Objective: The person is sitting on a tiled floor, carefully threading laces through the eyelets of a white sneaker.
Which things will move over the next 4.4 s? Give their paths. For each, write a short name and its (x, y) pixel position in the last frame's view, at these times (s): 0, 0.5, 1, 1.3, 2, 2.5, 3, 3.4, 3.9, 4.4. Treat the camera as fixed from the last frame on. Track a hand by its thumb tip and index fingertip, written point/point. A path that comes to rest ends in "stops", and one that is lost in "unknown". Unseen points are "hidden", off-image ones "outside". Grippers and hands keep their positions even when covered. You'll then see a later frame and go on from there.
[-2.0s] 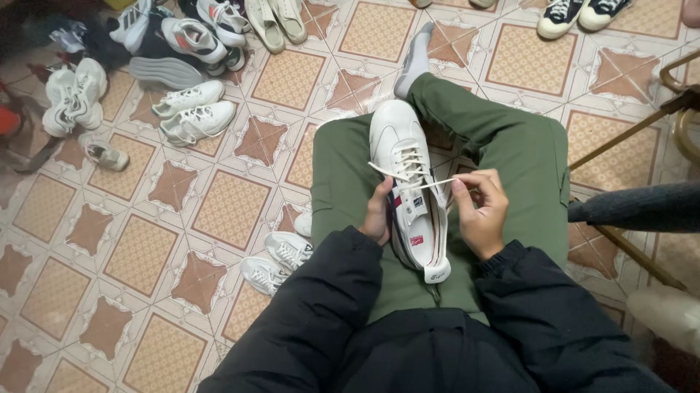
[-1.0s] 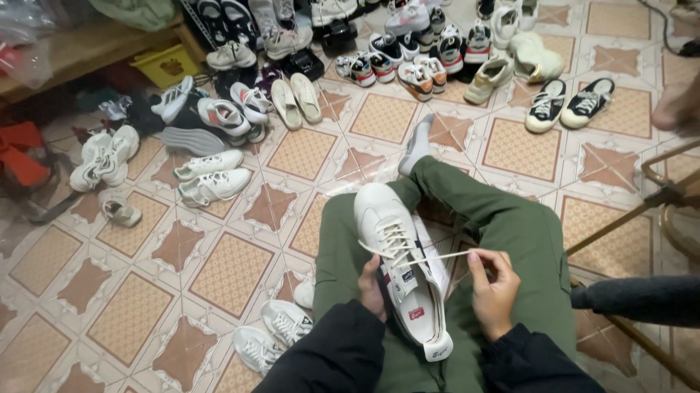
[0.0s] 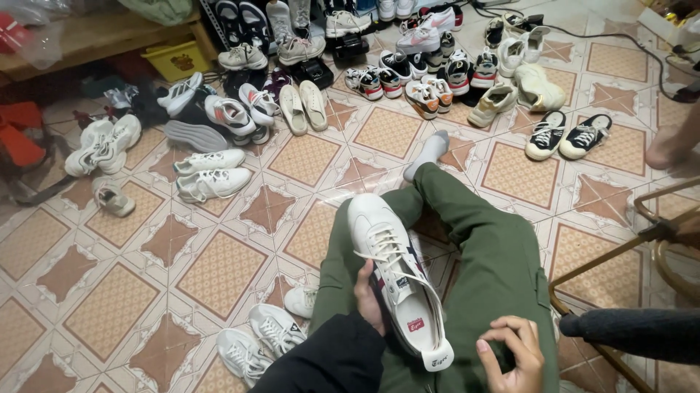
white sneaker with navy and red stripes: (398, 276) (399, 268) (403, 269) (406, 266) (407, 260) (408, 256) (413, 265) (396, 262) (393, 260) (401, 262)
white shoelace: (394, 260) (406, 269) (412, 270) (418, 267) (414, 266) (419, 259) (424, 254) (421, 248) (431, 262) (453, 251)
left hand: (368, 264)/(396, 252) (395, 284)/(408, 268) (402, 289)/(415, 269) (399, 284)/(411, 273) (402, 269)/(423, 257) (400, 260)/(412, 249) (396, 255)/(411, 249) (365, 248)/(388, 238) (361, 248)/(383, 235) (375, 253)/(397, 240)
right hand: (481, 345)/(483, 344) (410, 298)/(414, 275) (417, 291)/(418, 282) (424, 289)/(425, 281) (433, 281)/(415, 283) (449, 265)/(446, 279) (474, 251)/(477, 253) (500, 250)/(502, 248) (483, 266)/(472, 252) (601, 240)/(608, 234)

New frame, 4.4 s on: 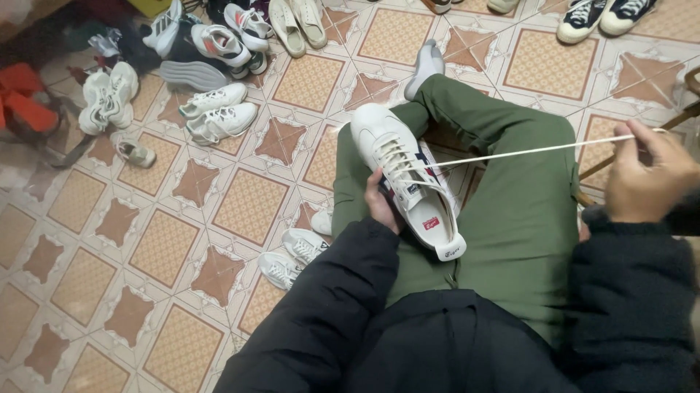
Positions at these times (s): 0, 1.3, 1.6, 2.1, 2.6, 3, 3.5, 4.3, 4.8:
white sneaker with navy and red stripes: (406, 179) (421, 182) (402, 172) (400, 179) (406, 185) stops
white shoelace: (459, 162) (463, 190) (406, 155) (399, 184) (400, 190) stops
left hand: (378, 172)/(401, 158) (399, 178)/(422, 167) (391, 175)/(381, 174) (375, 177)/(401, 164) (380, 174)/(404, 169) (380, 170)/(407, 169) (385, 168)/(411, 169) (384, 176)/(410, 171) (386, 175)/(413, 169)
right hand: (621, 129)/(630, 120) (608, 159)/(594, 155) (226, 254)/(220, 267) (415, 154)/(417, 149) (426, 171)/(438, 177) (433, 171)/(441, 179) (435, 171)/(443, 177) (425, 181)/(436, 184) (429, 188)/(437, 183)

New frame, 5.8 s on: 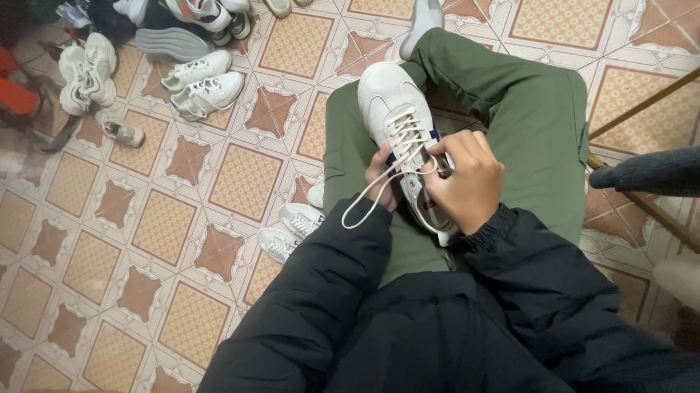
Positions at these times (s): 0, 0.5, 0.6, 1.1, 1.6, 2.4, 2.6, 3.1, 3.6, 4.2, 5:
right hand: (431, 160)/(432, 155) (431, 155)/(437, 154) (430, 152)/(438, 156) (431, 145)/(435, 158) (429, 142)/(429, 152) (419, 165)/(418, 173) (425, 164)/(429, 166) (391, 212)/(397, 218) (361, 260)/(373, 265) (430, 159)/(429, 153) (427, 159)/(429, 154)

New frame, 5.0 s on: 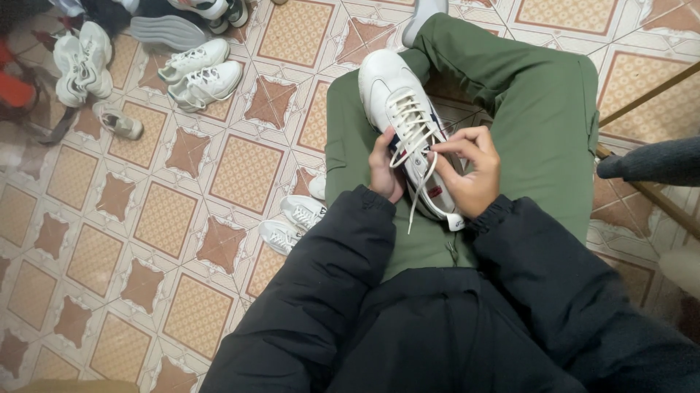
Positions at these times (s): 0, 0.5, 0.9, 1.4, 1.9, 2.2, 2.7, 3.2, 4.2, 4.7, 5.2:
white shoelace: (416, 144) (416, 145) (415, 145) (422, 145) (422, 142) (422, 142) (422, 144) (424, 146) (425, 158) (422, 155) (454, 140)
left hand: (386, 126)/(413, 120) (386, 122)/(413, 118) (384, 130)/(408, 122) (383, 128)/(406, 120) (379, 128)/(403, 119) (379, 129)/(405, 122) (379, 128)/(403, 121) (380, 128)/(402, 121) (374, 142)/(396, 124) (383, 145)/(403, 125) (384, 139)/(406, 123)
right hand: (430, 152)/(432, 148) (430, 156)/(434, 149) (430, 171)/(435, 166) (436, 188)/(444, 186) (435, 200)/(444, 197) (434, 203)/(445, 202) (426, 219)/(442, 222) (432, 232)/(445, 234) (465, 281)/(476, 285) (493, 274)/(497, 277) (666, 171)/(659, 165)

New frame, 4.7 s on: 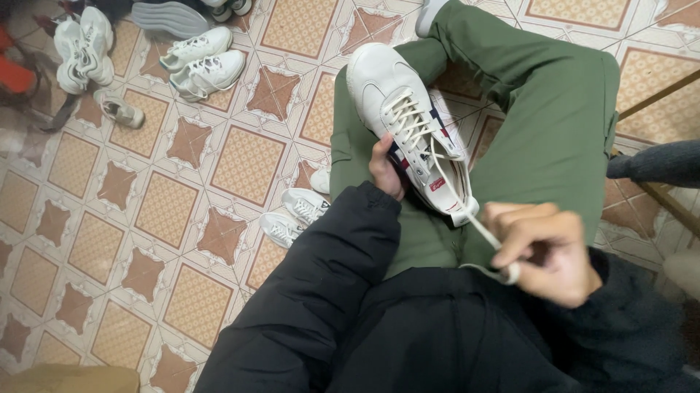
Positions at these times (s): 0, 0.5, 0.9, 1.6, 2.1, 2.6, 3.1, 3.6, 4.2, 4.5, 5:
white sneaker with navy and red stripes: (410, 131) (413, 131) (419, 131) (418, 132) (417, 121) (433, 131) (429, 114) (427, 125) (429, 123) (429, 125) (420, 132)
white shoelace: (429, 151) (459, 135) (421, 122) (429, 126) (420, 121) (421, 155) (427, 130) (429, 129) (433, 127) (432, 127) (409, 114)
left hand: (387, 139)/(408, 119) (388, 133)/(411, 117) (391, 126)/(415, 118) (393, 122)/(413, 110) (399, 122)/(426, 108) (411, 125)/(440, 116) (401, 124)/(423, 115) (411, 107)/(445, 111) (395, 111)/(437, 109) (388, 112)/(431, 109) (369, 110)/(419, 105)
right hand: (500, 273)/(503, 276) (676, 170)/(669, 163) (487, 166)/(490, 151) (463, 168)/(472, 170) (449, 214)/(449, 205) (282, 329)/(259, 311) (393, 187)/(383, 184) (438, 156)/(442, 140) (436, 154)/(442, 135) (431, 155)/(440, 136) (490, 124)/(486, 104)

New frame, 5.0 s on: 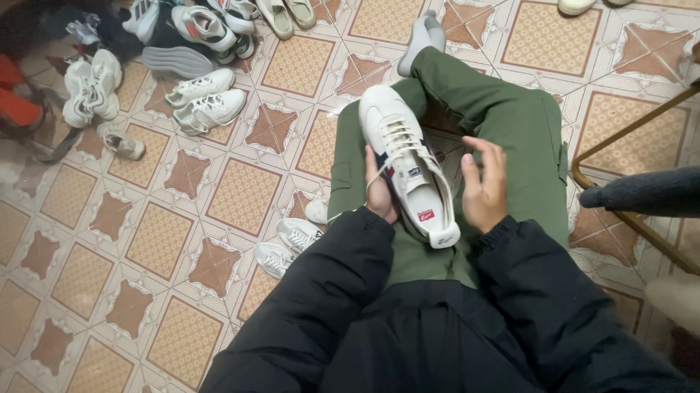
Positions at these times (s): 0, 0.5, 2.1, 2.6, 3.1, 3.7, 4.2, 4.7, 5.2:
white shoelace: (397, 147) (404, 149) (429, 152) (420, 159) (423, 155) (418, 153) (410, 150) stops
left hand: (361, 143)/(406, 140) (364, 142)/(402, 141) (364, 138)/(402, 138) (362, 138)/(399, 137) (371, 139)/(404, 140) (376, 142)/(408, 141) (382, 145)/(407, 141) (385, 149)/(407, 144) (385, 153)/(404, 147)
right hand: (468, 156)/(463, 139) (438, 167)/(436, 162) (693, 178)/(693, 178) (512, 149)/(514, 137) (493, 157)/(487, 148) (460, 175)/(461, 180) (422, 168)/(433, 179) (419, 169)/(430, 178) (415, 172)/(426, 179)

